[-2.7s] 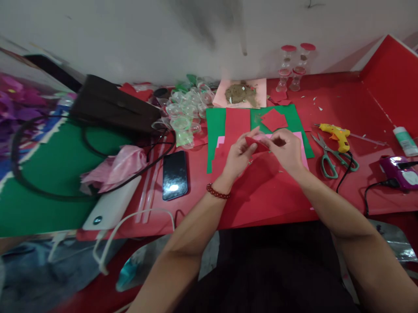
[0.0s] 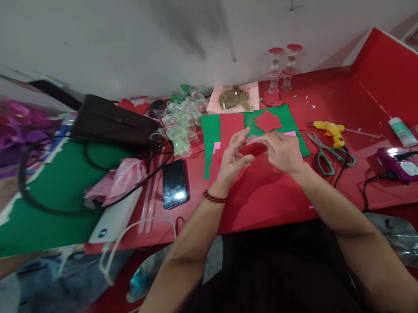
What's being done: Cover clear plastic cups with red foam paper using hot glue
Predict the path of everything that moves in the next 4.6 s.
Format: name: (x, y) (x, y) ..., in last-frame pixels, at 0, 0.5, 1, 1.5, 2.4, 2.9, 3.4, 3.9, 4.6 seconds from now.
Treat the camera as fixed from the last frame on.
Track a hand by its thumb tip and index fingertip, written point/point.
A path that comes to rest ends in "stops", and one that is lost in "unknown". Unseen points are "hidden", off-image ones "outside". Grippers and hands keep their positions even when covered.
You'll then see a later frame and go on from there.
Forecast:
small red foam square: (253, 150) (254, 148) (253, 148) (225, 138) (247, 147) (249, 147) (250, 149) (247, 146) (253, 149)
clear plastic cup: (253, 140) (255, 140) (254, 139) (229, 154) hidden hidden hidden hidden hidden
left hand: (252, 156)/(250, 133) (251, 151)/(255, 140) (246, 150)/(247, 140) (220, 135)/(221, 129) (247, 141)/(249, 136) (248, 140)/(252, 133) (252, 145)/(251, 133) (250, 148)/(249, 133) (253, 147)/(254, 138)
right hand: (264, 142)/(258, 144) (263, 139)/(259, 145) (263, 138)/(264, 143) (260, 148)/(259, 151) (256, 144)/(254, 147) (259, 141)/(255, 145) (257, 144)/(249, 148) (250, 147)/(247, 152) (261, 142)/(254, 146)

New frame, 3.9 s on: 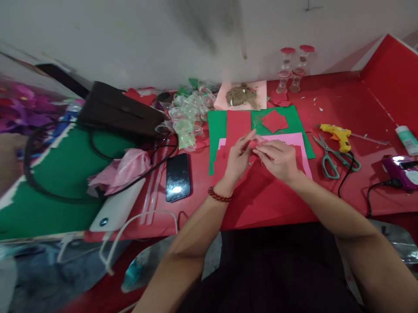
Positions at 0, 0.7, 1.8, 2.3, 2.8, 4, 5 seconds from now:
small red foam square: (254, 144) (259, 148) (236, 140) (252, 145) (260, 148) (238, 140) (247, 141)
clear plastic cup: hidden hidden (239, 132) (255, 138) hidden (244, 135) (253, 135)
left hand: (256, 147)/(256, 132) (260, 146)/(260, 137) (231, 131)/(228, 116) (255, 141)/(250, 127) (261, 146)/(260, 140) (232, 130)/(239, 129) (249, 139)/(247, 132)
right hand: (258, 146)/(253, 151) (267, 141)/(260, 145) (268, 149)/(259, 147) (261, 141)/(261, 141) (264, 143)/(262, 146) (263, 149)/(261, 152) (259, 150)/(256, 144)

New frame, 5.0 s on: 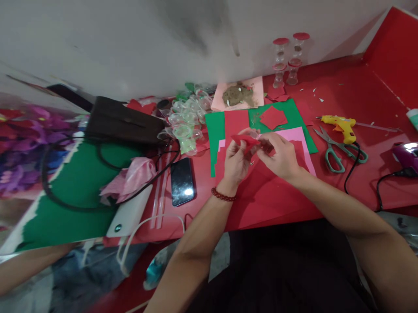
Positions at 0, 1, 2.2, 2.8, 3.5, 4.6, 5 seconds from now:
small red foam square: (244, 141) (259, 148) (261, 147) (259, 148) (260, 148) (243, 152) (256, 152)
clear plastic cup: (250, 134) (255, 137) hidden (255, 137) (258, 139) (244, 137) (256, 139)
left hand: (246, 138)/(244, 131) (251, 136)/(253, 129) (253, 139)/(247, 140) (255, 142)/(248, 144) (257, 142)/(252, 142) (229, 134)/(230, 137) (247, 144)/(244, 147)
right hand: (257, 148)/(254, 142) (264, 140)/(254, 140) (273, 141)/(257, 137) (261, 136)/(262, 138) stops

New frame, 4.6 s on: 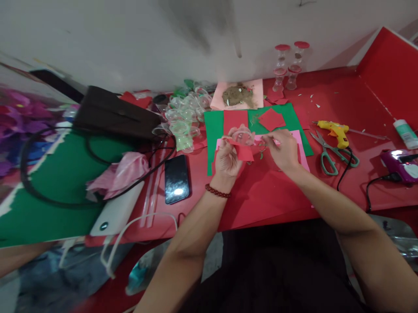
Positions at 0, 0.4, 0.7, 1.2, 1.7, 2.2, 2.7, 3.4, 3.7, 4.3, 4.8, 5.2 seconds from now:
small red foam square: (242, 151) (254, 152) (252, 152) (241, 147) (258, 153) (257, 153) (257, 150) (260, 155) (249, 145) (250, 143) (242, 137) (253, 146)
clear plastic cup: (243, 137) (255, 139) (253, 140) (241, 134) (255, 139) hidden hidden hidden hidden hidden hidden (262, 148)
left hand: (228, 133)/(229, 136) (246, 144)/(243, 147) (245, 142)/(242, 144) (229, 131)/(228, 133) (251, 139)/(246, 142) (254, 140)/(251, 141) (250, 139)/(246, 142) (260, 143)/(254, 145) (247, 133)/(243, 139) (243, 132)/(239, 137) (238, 129)/(235, 133) (254, 135)/(257, 141)

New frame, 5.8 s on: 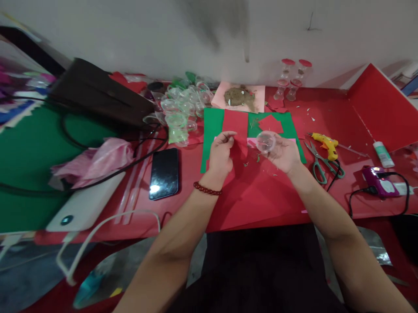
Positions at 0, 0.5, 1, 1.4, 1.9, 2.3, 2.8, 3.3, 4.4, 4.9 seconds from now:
small red foam square: (234, 152) (246, 153) (252, 154) hidden hidden hidden hidden hidden hidden hidden
clear plastic cup: (265, 143) (267, 141) (260, 145) (259, 148) (253, 142) (253, 142) (254, 145) (255, 146) (251, 142) (246, 140)
yellow hot glue gun: (327, 142) (327, 142) (327, 142) (324, 138) (342, 122) (288, 129) (284, 139) stops
left hand: (237, 137)/(234, 134) (249, 146)/(245, 144) (268, 157)/(260, 140) (266, 155)/(261, 142) (261, 149)/(258, 137) (254, 149)/(251, 140) (255, 151)/(251, 141) (256, 153)/(253, 143) (248, 144)/(249, 143) (242, 139)/(243, 144)
right hand: (270, 138)/(264, 136) (273, 133)/(266, 134) (263, 132)/(254, 138) (311, 134)/(313, 133) (327, 138)/(332, 136) (284, 135)/(285, 139) (280, 146)/(277, 158) (277, 146)/(280, 162) (279, 144)/(283, 161) (278, 144)/(284, 161)

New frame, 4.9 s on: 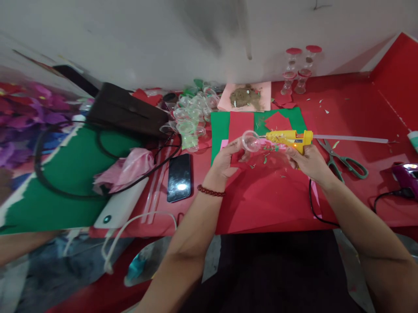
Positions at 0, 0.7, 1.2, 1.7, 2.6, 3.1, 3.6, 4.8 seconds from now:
clear plastic cup: (250, 142) (248, 139) (247, 137) (246, 136) (250, 139) (254, 141) (258, 145) (261, 146)
yellow hot glue gun: (290, 139) (288, 141) (286, 142) (284, 143) (283, 145) (285, 144) (288, 143) (291, 140)
left hand: (246, 141)/(247, 146) (243, 133)/(248, 142) (242, 132)/(243, 143) (243, 133)/(241, 142) (249, 136)/(247, 142) (253, 137)/(251, 142) (255, 142)/(255, 147) (254, 146)/(253, 152)
right hand: (282, 145)/(292, 162) (280, 148)/(292, 164) (278, 149)/(290, 163) (277, 151)/(290, 168) (275, 154)/(288, 168) (276, 153)/(290, 168) (278, 150)/(290, 166) (280, 145)/(289, 163)

